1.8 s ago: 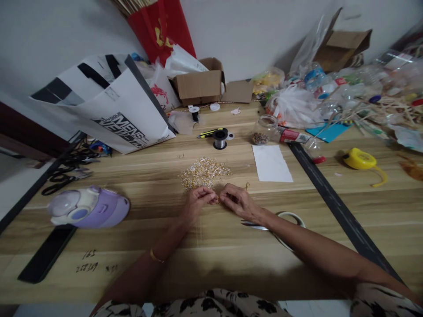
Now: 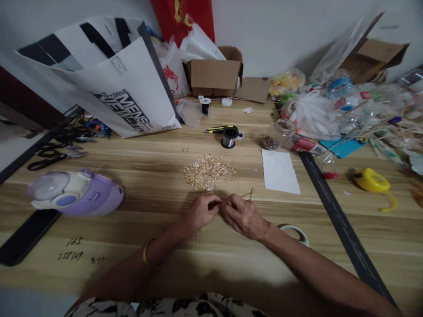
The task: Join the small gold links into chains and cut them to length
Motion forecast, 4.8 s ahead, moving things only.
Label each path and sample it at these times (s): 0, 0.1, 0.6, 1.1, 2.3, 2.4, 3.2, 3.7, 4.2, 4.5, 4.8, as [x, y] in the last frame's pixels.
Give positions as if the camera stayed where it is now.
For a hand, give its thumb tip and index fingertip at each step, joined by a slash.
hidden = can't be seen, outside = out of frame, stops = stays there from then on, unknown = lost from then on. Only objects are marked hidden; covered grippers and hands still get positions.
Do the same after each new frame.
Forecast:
left hand: [219, 206]/[223, 208] [218, 206]/[224, 208] [220, 206]/[221, 211] [227, 207]/[222, 207] [225, 204]/[220, 204] stops
right hand: [225, 211]/[222, 210] [224, 212]/[222, 211] [225, 210]/[222, 211] [226, 206]/[224, 211] [227, 201]/[227, 201] [226, 203]/[227, 202] [223, 205]/[223, 205] [224, 203]/[225, 206] [226, 199]/[227, 200] [226, 202]/[228, 200] [225, 203]/[226, 203]

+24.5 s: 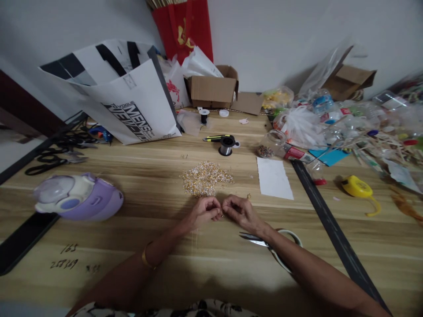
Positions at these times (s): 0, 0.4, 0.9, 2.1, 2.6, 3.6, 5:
gold link chain: [222, 210] [224, 209] [222, 210] [221, 213] [223, 212] [225, 213] [234, 209]
right hand: [223, 207]/[226, 212] [226, 202]/[228, 206] [223, 203]/[225, 207] [226, 207]/[226, 211] [225, 210]/[221, 210] [228, 211]/[227, 213] [288, 255]/[269, 236]

